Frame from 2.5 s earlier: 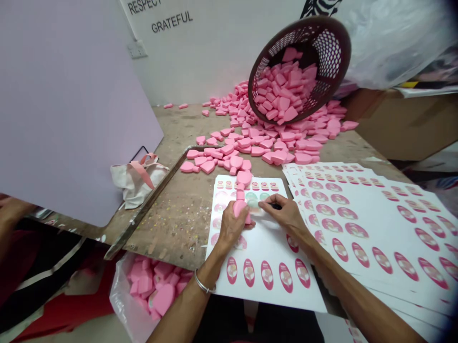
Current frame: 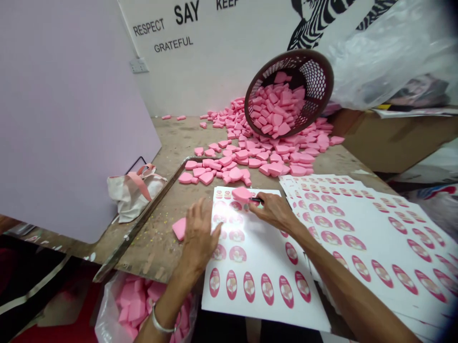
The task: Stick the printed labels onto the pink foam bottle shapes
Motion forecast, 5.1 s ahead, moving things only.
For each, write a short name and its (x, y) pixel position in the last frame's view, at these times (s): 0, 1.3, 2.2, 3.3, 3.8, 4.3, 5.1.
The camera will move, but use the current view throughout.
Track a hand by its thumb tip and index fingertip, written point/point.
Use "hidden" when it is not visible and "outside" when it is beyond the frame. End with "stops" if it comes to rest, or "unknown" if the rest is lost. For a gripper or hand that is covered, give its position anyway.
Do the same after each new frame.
pink foam bottle: (180, 229) (176, 203) stops
pink foam bottle: (243, 195) (259, 208) (261, 213) (257, 216) (205, 232) (182, 225) (182, 225)
pink foam bottle: (236, 175) (236, 175) (236, 175) (236, 175) (236, 175) (245, 199) (242, 214)
black tweezers: (257, 200) (278, 209) (290, 215) (289, 209) (267, 189) (265, 192) (263, 207)
green printed label: hidden hidden (261, 212) (257, 215) (214, 220) (181, 225) (181, 225)
left hand: (221, 221)/(217, 202) (268, 200)/(262, 205) (248, 196)/(267, 205) (266, 210)/(266, 209) (212, 226)/(212, 229) (236, 220)/(232, 202) (249, 207)/(245, 210)
right hand: (251, 202)/(257, 207) (271, 206)/(277, 208) (272, 211)/(268, 207) (267, 210)/(274, 202) (255, 191)/(260, 189) (257, 195)/(266, 199) (262, 205)/(262, 207)

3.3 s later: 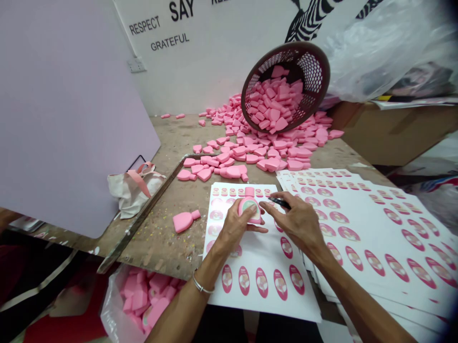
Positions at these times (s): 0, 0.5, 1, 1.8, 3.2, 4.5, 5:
pink foam bottle: (249, 209) (200, 226) (180, 220) stops
pink foam bottle: (233, 171) (233, 171) (238, 193) (236, 208) (236, 219) stops
black tweezers: (280, 202) (262, 184) (258, 186) (258, 201) (264, 219) (260, 221) (259, 222)
green printed label: (249, 208) (209, 214) (179, 219) stops
green printed label: hidden (245, 202) (245, 202) (245, 202) (241, 217) (237, 223) (236, 223)
left hand: (257, 203)/(258, 202) (207, 220)/(208, 223) (230, 213)/(226, 196) (243, 201)/(240, 204) (223, 204)/(242, 212) (224, 205)/(241, 212) (229, 208)/(241, 218)
right hand: (259, 203)/(266, 196) (250, 186)/(255, 184) (251, 189)/(259, 193) (257, 199)/(257, 202) (249, 213)/(256, 219) (245, 217)/(253, 222) (244, 217)/(252, 223)

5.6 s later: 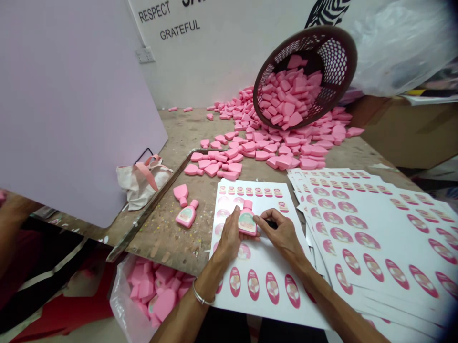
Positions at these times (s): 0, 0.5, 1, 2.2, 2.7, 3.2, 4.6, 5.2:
black tweezers: (271, 223) (271, 222) (272, 223) (279, 214) (263, 228) (266, 220) stops
right hand: (255, 216)/(262, 223) (255, 217)/(262, 223) (255, 216)/(263, 223) (267, 211)/(273, 211) (256, 228)/(252, 217) (256, 216)/(261, 226) (255, 214)/(256, 219) (254, 214)/(255, 218)

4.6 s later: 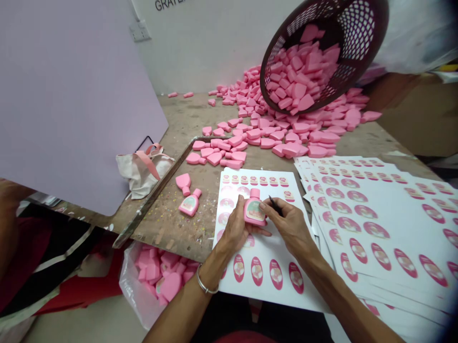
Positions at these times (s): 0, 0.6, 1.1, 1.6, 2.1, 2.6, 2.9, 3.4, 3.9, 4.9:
pink foam bottle: (255, 210) (255, 210) (268, 220) (194, 208) (184, 206) stops
pink foam bottle: (231, 164) (231, 164) (231, 164) (231, 156) (233, 211) (259, 219) (254, 218) (251, 217) (282, 237) (278, 236)
black tweezers: (276, 207) (275, 207) (280, 199) (238, 160) (304, 218) (324, 227) outside (340, 230) (314, 240) (355, 247)
white sheet of printed labels: (268, 236) (268, 236) (268, 236) (268, 236) (268, 236) (295, 239) (380, 230) (398, 220) stops
green printed label: (255, 210) (255, 210) (265, 221) (218, 212) (183, 205) stops
green printed label: hidden hidden hidden hidden hidden hidden (300, 241) (300, 241) (300, 241) (311, 235)
left hand: (243, 195)/(264, 205) (247, 194)/(266, 203) (277, 229)/(273, 212) (191, 201)/(190, 195) (243, 205)/(245, 210) (263, 214)/(263, 218) (261, 213)/(258, 216) (263, 214)/(256, 213) (292, 232)/(288, 231) (266, 219)/(286, 231)
right hand: (261, 203)/(262, 208) (260, 203)/(261, 208) (261, 204)/(276, 182) (235, 162)/(239, 162) (288, 219)/(300, 212) (325, 228)/(321, 230) (434, 223)/(437, 226) (333, 224)/(329, 227) (306, 236)/(307, 240) (323, 232)/(326, 235)

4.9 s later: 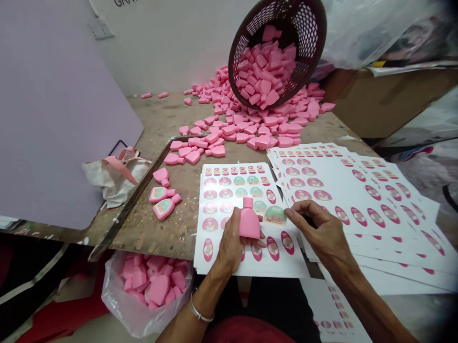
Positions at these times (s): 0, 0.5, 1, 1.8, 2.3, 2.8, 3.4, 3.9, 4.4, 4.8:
pink foam bottle: (162, 176) (162, 176) (162, 176) (162, 176) (158, 178) (162, 171) (154, 205) (124, 257) hidden hidden
pink foam bottle: (159, 194) (159, 194) (159, 194) (159, 194) (159, 194) (159, 194) (138, 222) hidden hidden hidden
pink foam bottle: (165, 207) (165, 207) (165, 207) (165, 207) (165, 207) (165, 207) (145, 234) hidden hidden hidden
pink foam bottle: (249, 221) (249, 221) (248, 221) (178, 213) (170, 217) (170, 217) (159, 238) hidden hidden hidden
black tweezers: (308, 219) (281, 224) (277, 222) (262, 200) (220, 193) (242, 197) (172, 230) (175, 248) (230, 170) (258, 177)
green printed label: (164, 206) (164, 206) (164, 206) (164, 206) (164, 206) (164, 206) (143, 235) hidden hidden hidden
green printed label: (276, 215) (252, 223) (250, 223) (197, 220) (172, 218) (172, 218) (163, 237) hidden hidden hidden
left hand: (237, 208)/(257, 216) (234, 207)/(254, 212) (252, 215)/(256, 214) (183, 212)/(185, 211) (156, 186)/(163, 175) (166, 167)/(164, 173) (157, 212)/(152, 214) (123, 265)/(126, 254) (144, 217)/(150, 210) (133, 206)/(137, 205)
right hand: (283, 211)/(288, 214) (262, 218)/(258, 213) (260, 217)/(259, 212) (250, 202)/(251, 198) (209, 195)/(212, 197) (229, 201)/(232, 204) (165, 244)/(169, 225) (172, 251)/(172, 245) (223, 172)/(224, 178) (248, 179)/(247, 180)

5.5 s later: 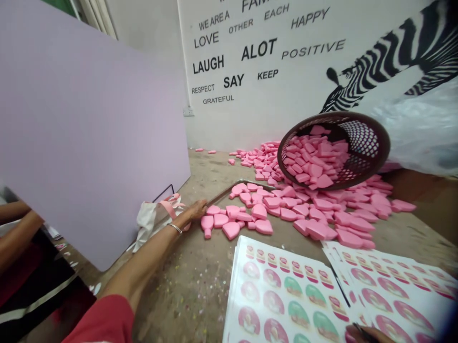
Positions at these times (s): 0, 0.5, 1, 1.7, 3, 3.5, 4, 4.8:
pink foam bottle: (208, 225) (191, 262) (187, 280) (206, 299) outside outside outside hidden
black tweezers: (336, 314) (347, 332) outside outside outside outside outside outside
long hooked metal bar: (209, 204) (157, 254) (150, 260) (149, 275) stops
bunch of pink foam bottles: (238, 217) (217, 237) (213, 239) stops
left hand: (209, 210)/(209, 206) (148, 267)/(151, 269) (142, 276)/(146, 268) (200, 315)/(203, 307) outside outside outside unknown

